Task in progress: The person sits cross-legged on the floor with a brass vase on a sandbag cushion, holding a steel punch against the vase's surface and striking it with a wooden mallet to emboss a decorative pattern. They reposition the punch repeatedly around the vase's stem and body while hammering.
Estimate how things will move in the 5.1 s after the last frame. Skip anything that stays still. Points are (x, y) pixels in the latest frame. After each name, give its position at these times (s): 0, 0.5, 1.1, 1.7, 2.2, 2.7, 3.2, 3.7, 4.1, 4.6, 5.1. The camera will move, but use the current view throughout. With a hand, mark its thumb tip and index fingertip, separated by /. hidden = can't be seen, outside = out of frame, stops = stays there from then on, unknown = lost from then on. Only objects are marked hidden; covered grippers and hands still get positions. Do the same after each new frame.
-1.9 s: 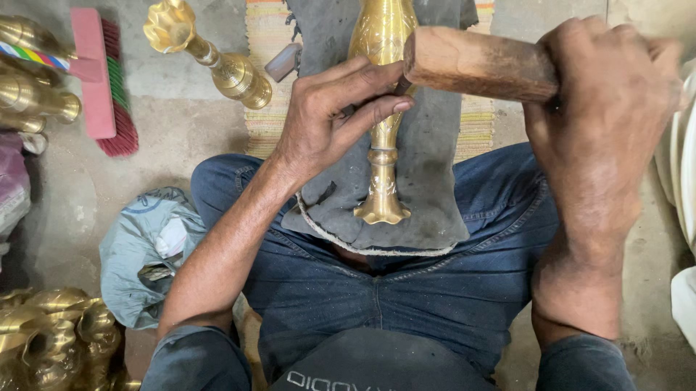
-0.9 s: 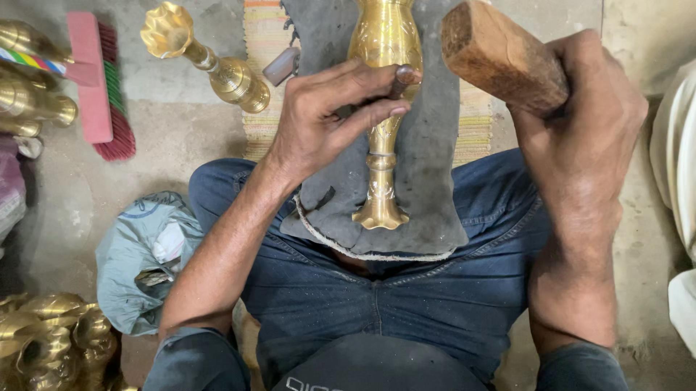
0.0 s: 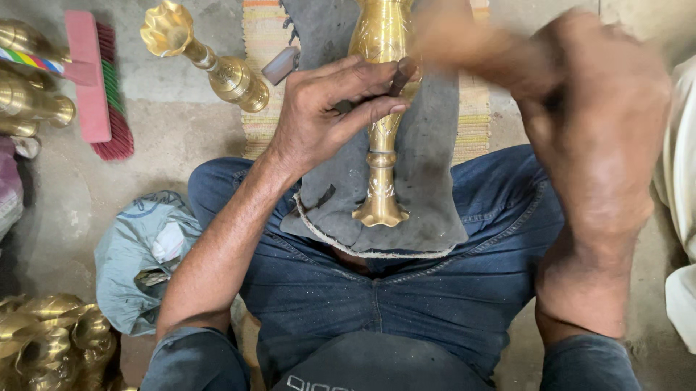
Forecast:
wooden block mallet: (495, 56) (494, 60) (533, 42) (487, 62) (480, 63) (486, 67) (497, 58) (533, 47) (470, 55) (397, 16) (413, 18)
steel punch: (400, 78) (397, 79) (400, 75) (396, 83) (391, 87) (392, 81) (396, 76) (392, 77) (372, 74) (304, 134) (323, 113)
left hand: (395, 111)/(395, 74) (395, 106)/(398, 68) (396, 107)/(400, 67) (396, 104)/(397, 65) (394, 104)/(396, 69) (394, 102)/(398, 66) (394, 104)/(399, 68) (391, 104)/(396, 67) (374, 96)/(373, 62) (317, 140)/(306, 122) (338, 124)/(326, 97)
right hand: (549, 98)/(560, 73) (555, 100)/(561, 70) (540, 88)/(552, 75) (546, 86)/(553, 66) (538, 73)/(545, 57) (551, 102)/(556, 80) (546, 94)/(551, 77) (539, 92)/(545, 66) (498, 59)/(523, 43) (394, 89)/outside (397, 94)/outside

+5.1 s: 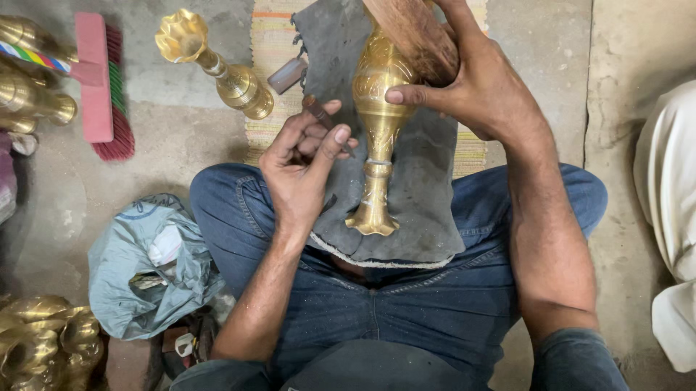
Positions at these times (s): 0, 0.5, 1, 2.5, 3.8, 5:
wooden block mallet: (419, 38) (413, 38) (416, 38) (428, 44) (432, 78) (435, 88)
steel punch: (328, 124) (353, 104) (330, 103) (319, 105) (361, 125) (353, 136)
engraved brass vase: (384, 100) (381, 98) (379, 99) (384, 101) (390, 113) (390, 113)
left hand: (342, 135)/(332, 109) (368, 117)/(349, 86) (347, 113)/(328, 88) (339, 116)/(322, 91) (376, 126)/(358, 115) (372, 127)/(358, 109)
right hand: (400, 108)/outside (385, 106)/outside (389, 106)/outside (394, 112)/outside (493, 79)/(492, 39) (489, 88)/(504, 50)

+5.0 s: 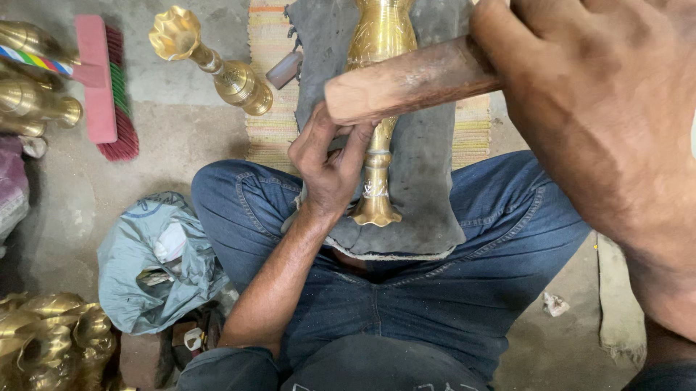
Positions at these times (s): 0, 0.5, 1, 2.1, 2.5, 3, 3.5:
wooden block mallet: (430, 76) (432, 57) (434, 60) (433, 73) (433, 66) (444, 34) (456, 27)
steel punch: (350, 128) (360, 111) (361, 112) hidden hidden (369, 98) (374, 98)
left hand: (369, 118)/(354, 101) (372, 117)/(360, 100) (373, 119)/(360, 100) (377, 116)/(365, 101) (379, 114)/(367, 97) (384, 118)/(370, 87) (386, 119)/(372, 89)
right hand: (485, 74)/(499, 33) (493, 76)/(504, 41) (506, 85)/(518, 58) (513, 70)/(521, 54) (483, 67)/(499, 28) (496, 60)/(507, 17) (503, 52)/(524, 25)

